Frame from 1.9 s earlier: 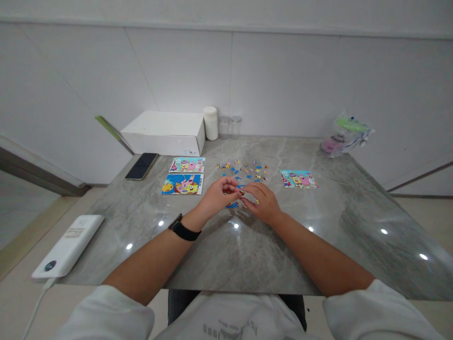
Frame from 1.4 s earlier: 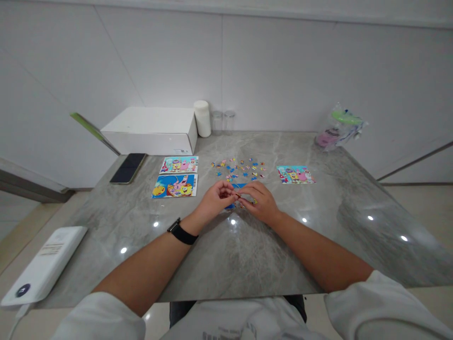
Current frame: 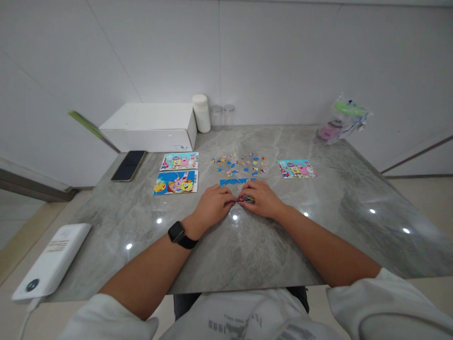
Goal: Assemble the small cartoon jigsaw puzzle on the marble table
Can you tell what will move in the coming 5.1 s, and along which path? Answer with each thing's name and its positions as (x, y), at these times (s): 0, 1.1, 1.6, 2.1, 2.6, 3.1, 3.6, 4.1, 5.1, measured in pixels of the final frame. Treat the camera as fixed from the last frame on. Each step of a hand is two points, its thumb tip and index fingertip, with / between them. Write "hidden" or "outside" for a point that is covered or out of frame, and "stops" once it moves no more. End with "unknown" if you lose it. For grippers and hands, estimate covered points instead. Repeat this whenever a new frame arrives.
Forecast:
left hand: (234, 203)/(240, 203) (234, 204)/(241, 203) (235, 204)/(241, 203) (224, 199)/(226, 180) (223, 203)/(225, 187) stops
right hand: (241, 203)/(239, 200) (242, 202)/(242, 203) (244, 200)/(243, 202) (262, 196)/(255, 182) (257, 202)/(251, 187) stops

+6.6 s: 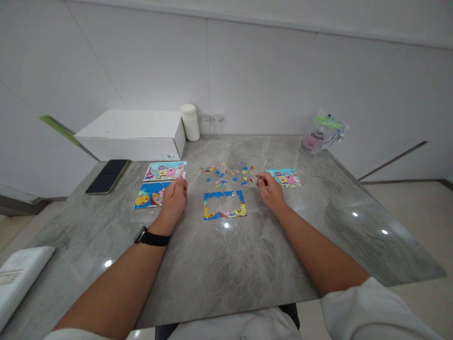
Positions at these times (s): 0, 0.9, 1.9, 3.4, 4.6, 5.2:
small yellow and white puzzle piece: (245, 175) (245, 175) (244, 175) (237, 169) (238, 195) (236, 200)
left hand: (181, 178)/(186, 189) (189, 179)/(193, 180) (193, 181)/(196, 181) (199, 186)/(202, 185) (204, 191)/(206, 190) (210, 197)/(211, 196)
right hand: (259, 180)/(256, 177) (252, 176)/(251, 175) (245, 175)/(244, 172) (233, 170)/(238, 168) (241, 195)/(240, 196) (237, 200)/(237, 200)

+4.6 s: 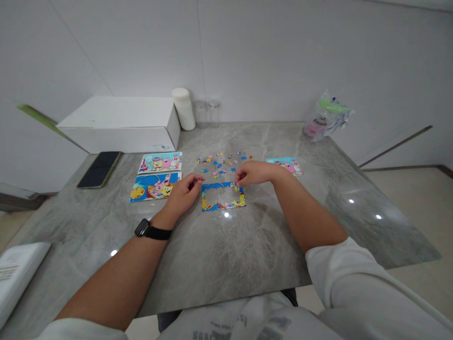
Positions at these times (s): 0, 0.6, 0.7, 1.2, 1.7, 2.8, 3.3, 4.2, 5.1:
small yellow cartoon face puzzle piece: hidden hidden hidden hidden hidden (244, 169) (244, 169) (244, 169) (224, 178)
left hand: (201, 182)/(204, 182) (208, 188)/(209, 187) (208, 188)/(209, 188) (208, 188)/(210, 189) (209, 189)/(210, 189) (208, 185)/(200, 196) (207, 185)/(198, 196) (207, 185)/(202, 196) (210, 186)/(208, 189)
right hand: (239, 185)/(239, 186) (236, 190)/(236, 191) (236, 190)/(236, 190) (237, 191)/(236, 191) (237, 192)/(235, 192) (251, 144)/(252, 148) (254, 136)/(255, 148) (246, 170)/(245, 168) (226, 176)/(224, 176)

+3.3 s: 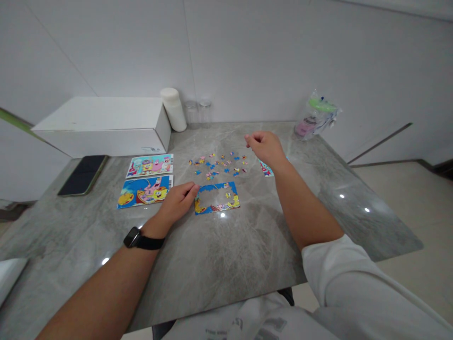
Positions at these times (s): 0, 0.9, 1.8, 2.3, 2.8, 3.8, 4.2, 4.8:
small yellow cartoon face puzzle piece: (237, 170) (237, 170) (217, 180) (206, 190) (201, 185) (234, 198) stops
left hand: (199, 187)/(190, 199) (199, 188)/(195, 200) (202, 188)/(201, 192) (209, 194)/(207, 199) (202, 189)/(202, 192) (230, 228)/(236, 216) (232, 235)/(239, 220) (231, 234)/(240, 220)
right hand: (245, 136)/(248, 148) (240, 170)/(238, 169) (219, 178)/(216, 178) (210, 189)/(208, 186) (203, 181)/(204, 180) (232, 194)/(233, 194) (234, 197)/(232, 198) (232, 198)/(231, 197)

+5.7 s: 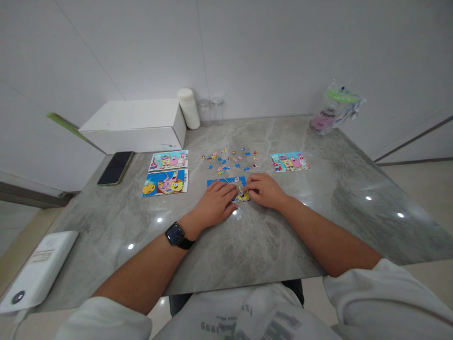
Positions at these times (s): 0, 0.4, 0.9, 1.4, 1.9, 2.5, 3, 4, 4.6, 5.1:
left hand: (237, 207)/(242, 193) (235, 204)/(238, 193) (228, 187)/(229, 181) (234, 192)/(233, 189) (235, 193)/(234, 191) (237, 190)/(238, 191) (236, 190)/(237, 191) (243, 201)/(241, 199) (234, 183)/(232, 190) (193, 156)/(188, 169)
right hand: (249, 191)/(243, 194) (249, 191)/(242, 195) (251, 181)/(244, 180) (252, 179)/(244, 176) (251, 179)/(244, 174) (250, 179)/(243, 176) (248, 180)/(242, 178) (249, 180)/(242, 179) (249, 181)/(242, 179) (242, 187)/(245, 191)

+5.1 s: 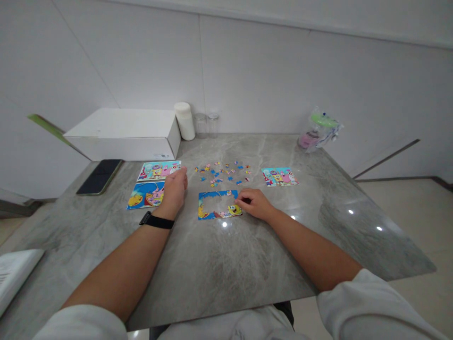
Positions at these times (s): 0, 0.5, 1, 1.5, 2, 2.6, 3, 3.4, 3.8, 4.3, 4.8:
small yellow puzzle piece: (247, 172) (247, 172) (247, 172) (244, 176) (221, 181) (215, 182) (216, 185) (224, 202) (224, 206) stops
right hand: (234, 201)/(237, 206) (257, 166)/(255, 166) (250, 173)/(249, 171) (249, 175)/(247, 174) (225, 182)/(224, 181) (219, 184)/(219, 181) (218, 182)/(220, 183) (229, 200)/(226, 201) (229, 206)/(226, 208) stops

